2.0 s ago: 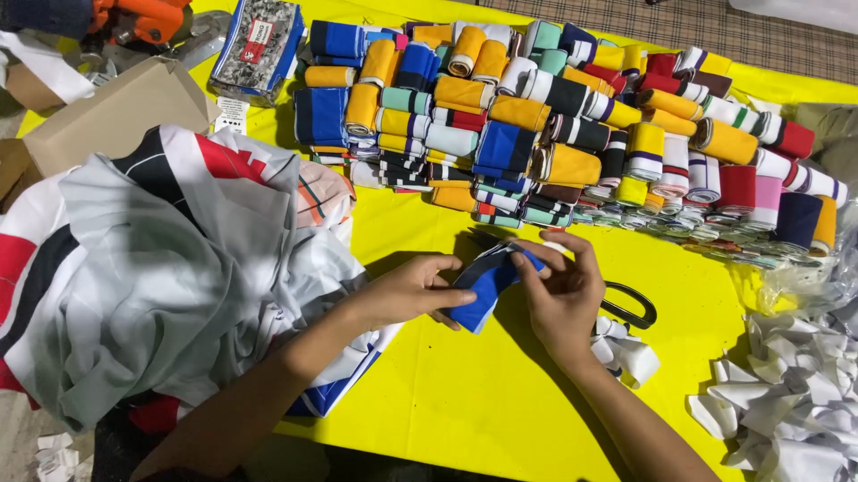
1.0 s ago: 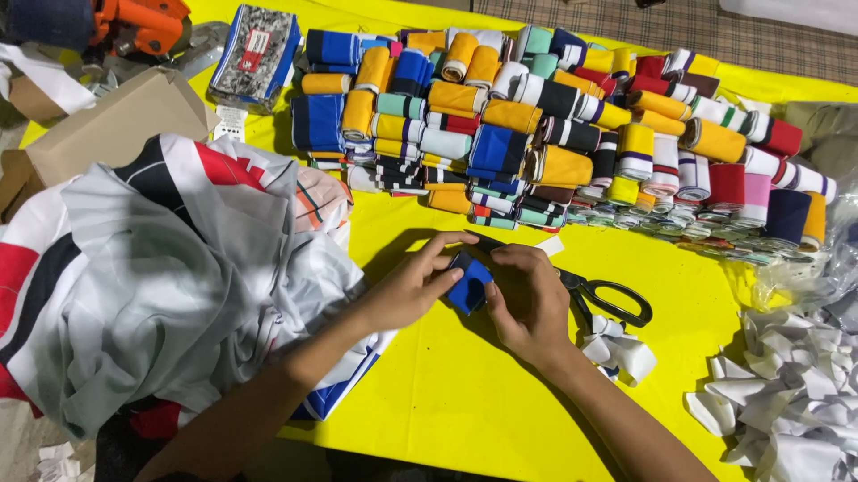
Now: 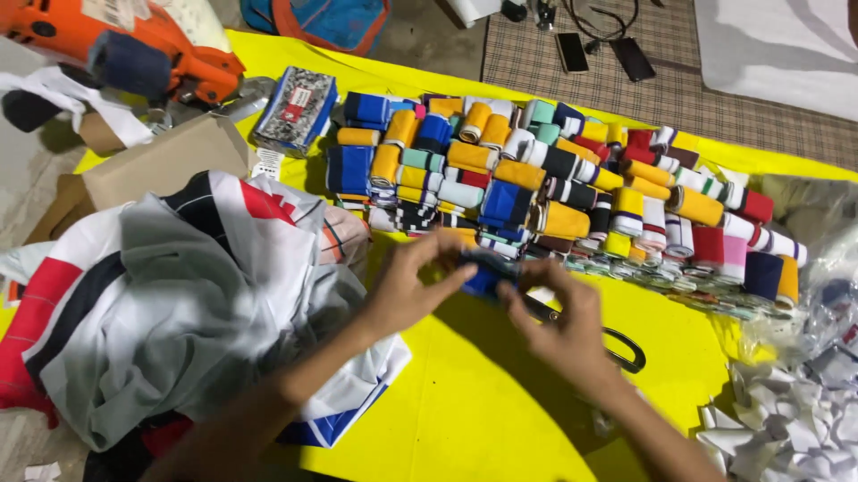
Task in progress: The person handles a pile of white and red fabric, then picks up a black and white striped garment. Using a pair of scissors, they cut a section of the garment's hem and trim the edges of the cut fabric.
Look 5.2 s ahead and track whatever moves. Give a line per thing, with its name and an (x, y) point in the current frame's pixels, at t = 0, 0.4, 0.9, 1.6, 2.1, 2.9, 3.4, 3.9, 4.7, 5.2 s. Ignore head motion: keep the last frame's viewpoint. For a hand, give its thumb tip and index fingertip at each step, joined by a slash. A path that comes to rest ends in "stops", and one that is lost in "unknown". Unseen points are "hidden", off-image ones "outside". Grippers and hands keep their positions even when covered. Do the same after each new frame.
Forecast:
folded blue and black fabric band: (485, 273) (456, 88) (453, 104) (449, 103) hidden hidden hidden hidden hidden hidden
black pinstriped fabric with pale grey reverse: (188, 319) (188, 319) (188, 319) (188, 319) (188, 319) (188, 319) (156, 341) (144, 330) (161, 326) (138, 347)
blue fabric with white stripes: (332, 424) (332, 424) (332, 424) (332, 424) (332, 424) (332, 424) (332, 424) (311, 397) (342, 404) (349, 447)
left hand: (473, 279)/(468, 259) (436, 89)/(435, 64) (435, 107)/(440, 97) (438, 111)/(446, 107) (448, 102)/(441, 121) (304, 363)/(299, 341) (317, 384)/(301, 349) (218, 344)/(204, 311) (315, 329)/(312, 305) (290, 338)/(322, 322)
right hand: (500, 292)/(510, 275) (473, 83)/(477, 77) (458, 100)/(462, 93) (458, 116)/(458, 111) (464, 131)/(463, 121) (321, 368)/(330, 347) (325, 365)/(318, 358) (331, 412)/(348, 367) (429, 455)/(432, 432) (344, 277)/(331, 241)

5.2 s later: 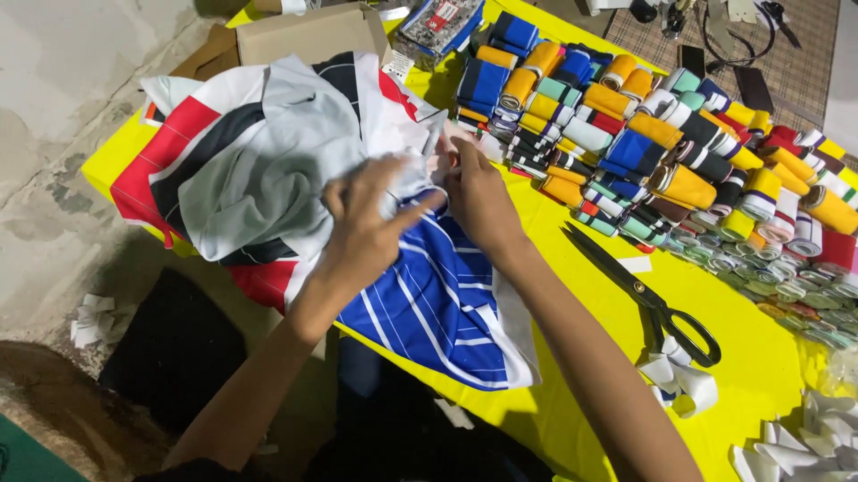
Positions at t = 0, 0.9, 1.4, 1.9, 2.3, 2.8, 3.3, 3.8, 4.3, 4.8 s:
black pinstriped fabric with pale grey reverse: (275, 167) (274, 171) (276, 171) (488, 238) (570, 318) (577, 317) (555, 302) (678, 367) (626, 341) (534, 273)
pile of white and red fabric: (188, 127) (188, 127) (188, 127) (188, 127) (188, 127) (188, 127) (250, 144) (256, 152) (256, 152) (249, 149)
blue fabric with white stripes: (429, 301) (429, 301) (429, 301) (429, 301) (429, 301) (429, 301) (389, 264) (398, 244) (414, 253) (343, 235)
peach fabric with orange stripes: (453, 145) (443, 164) stops
left hand: (406, 203)/(444, 194) (425, 276)/(412, 236) (349, 266)/(332, 216) (410, 236)/(388, 244) (384, 209)/(337, 136) (483, 258)/(479, 196) (435, 203)/(417, 179) (492, 283)/(512, 252) (435, 288)/(432, 245) (351, 236)/(333, 198)
right hand: (453, 178)/(452, 139) (385, 183)/(400, 168) (323, 118)/(327, 138) (707, 234)/(675, 202) (713, 370)/(720, 370) (570, 343)/(570, 324) (547, 331)/(561, 306) (617, 333)/(612, 327) (477, 309)/(498, 259) (365, 221)/(363, 214)

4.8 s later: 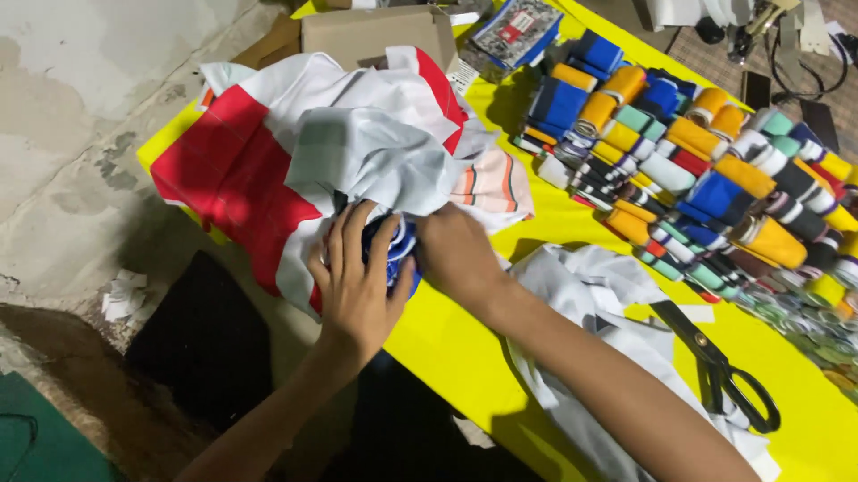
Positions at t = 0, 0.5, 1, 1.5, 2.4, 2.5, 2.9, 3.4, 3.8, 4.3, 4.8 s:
black pinstriped fabric with pale grey reverse: (603, 321) (603, 321) (603, 321) (630, 347) (639, 376) (646, 373) (639, 352) (647, 363) (638, 358) (635, 359) (631, 362)
pile of white and red fabric: (308, 154) (307, 142) stops
blue fabric with white stripes: (397, 254) (353, 230) (289, 250) (297, 256) stops
peach fabric with orange stripes: (488, 182) (488, 182) (409, 177) (419, 198) stops
left hand: (407, 258)/(395, 218) (361, 247)/(352, 195) (346, 225)/(348, 193) (429, 317)/(398, 267) (694, 289)/(646, 311) (717, 310)/(678, 303) (645, 261)/(653, 255) (662, 327)/(678, 293) (658, 293)/(636, 308) (658, 320)/(684, 274) (668, 308)/(680, 298)
right hand: (418, 239)/(415, 231) (382, 225)/(385, 211) (362, 216)/(352, 191) (485, 315)/(517, 275) (703, 355)/(692, 346) (718, 354)/(705, 344) (690, 388)/(695, 343) (674, 363)/(664, 349) (679, 359)/(665, 339) (671, 370)/(660, 342) (675, 369)/(666, 338)

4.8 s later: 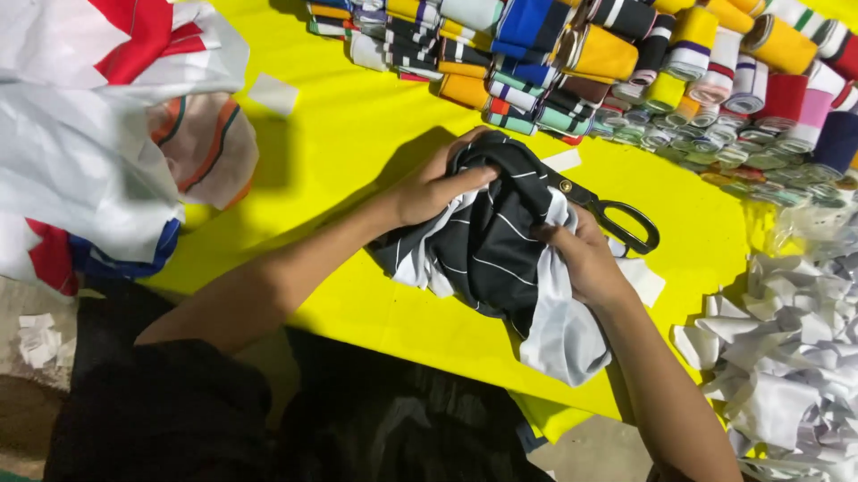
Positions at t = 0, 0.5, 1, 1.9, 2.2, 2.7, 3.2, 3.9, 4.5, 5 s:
black pinstriped fabric with pale grey reverse: (493, 241) (497, 239) (498, 233) (476, 179) (498, 173) (515, 178) (480, 167) (496, 177) (492, 164) (483, 156)
left hand: (501, 177)/(515, 160) (480, 180)/(508, 148) (480, 145)/(486, 111) (395, 93)/(424, 94) (484, 163)/(460, 66) (487, 202)/(507, 205) (339, 94)/(364, 87) (421, 167)/(442, 176) (513, 241)/(552, 175) (517, 262)/(512, 239)
right hand: (534, 233)/(523, 204) (544, 234)/(544, 193) (562, 197)/(546, 191) (504, 277)/(534, 211) (531, 231)/(548, 192) (644, 223)/(580, 205) (584, 222)/(571, 192) (560, 224)/(567, 187) (538, 244)/(550, 182) (559, 213)/(579, 164)

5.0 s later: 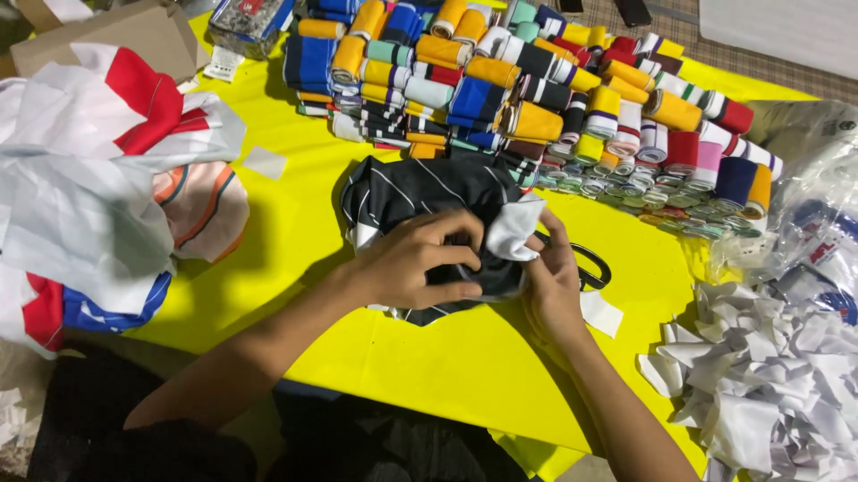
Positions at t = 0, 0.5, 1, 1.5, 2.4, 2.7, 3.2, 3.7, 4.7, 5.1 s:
black pinstriped fabric with pale grey reverse: (449, 208) (431, 248) (403, 251) (379, 251) (377, 241) (387, 238) (384, 238) (366, 236) (360, 234) (351, 236)
large black tailor's scissors: (587, 264) (587, 264) (587, 264) (587, 264) (587, 264) (587, 264) (587, 264) (516, 225) (488, 220) (485, 224)
left hand: (480, 294)/(476, 275) (452, 241)/(434, 245) (363, 218)/(341, 260) (499, 292)/(532, 218) (476, 247)/(498, 239) (470, 255)/(491, 236) (489, 294)/(517, 280) (440, 224)/(476, 211) (454, 200)/(465, 202) (437, 186)/(455, 170)
right hand: (518, 253)/(531, 211) (487, 285)/(489, 243) (513, 264)/(493, 265) (495, 268)/(493, 285) (517, 248)/(510, 249) (544, 235)/(524, 239) (516, 245)/(507, 250) (522, 243)/(525, 222) (522, 255)/(531, 244) (498, 287)/(510, 260)

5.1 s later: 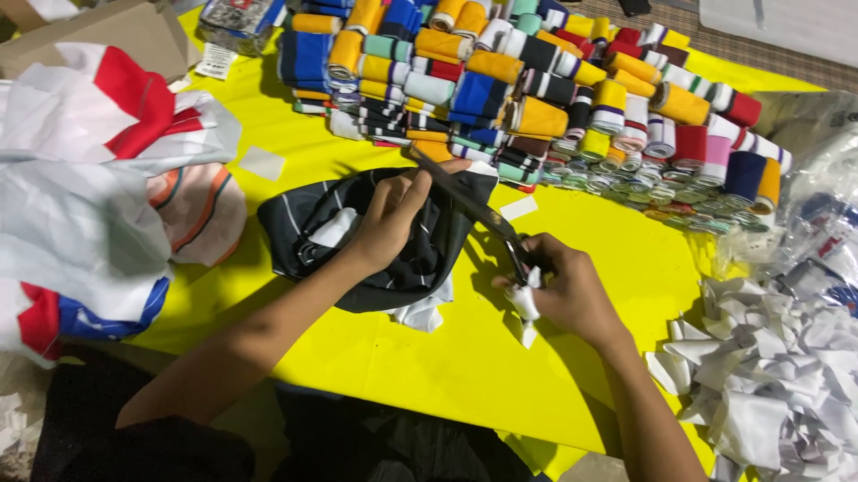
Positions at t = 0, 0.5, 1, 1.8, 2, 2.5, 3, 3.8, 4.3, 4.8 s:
large black tailor's scissors: (493, 224) (574, 249) (538, 268) (535, 262) (535, 262) (533, 262) (527, 259) stops
left hand: (446, 187)/(464, 170) (455, 207)/(460, 175) (467, 227)/(477, 191) (473, 241)/(480, 188) (474, 241)/(481, 187) (471, 238)/(478, 180) (471, 235)/(476, 176) (474, 240)/(477, 178) (474, 243)/(477, 179) (460, 216)/(472, 175)
right hand: (507, 286)/(518, 258) (607, 319)/(592, 320) (586, 335)/(577, 293) (574, 321)/(574, 327) (570, 321)/(572, 327) (571, 314)/(578, 324) (564, 326)/(568, 332) stops

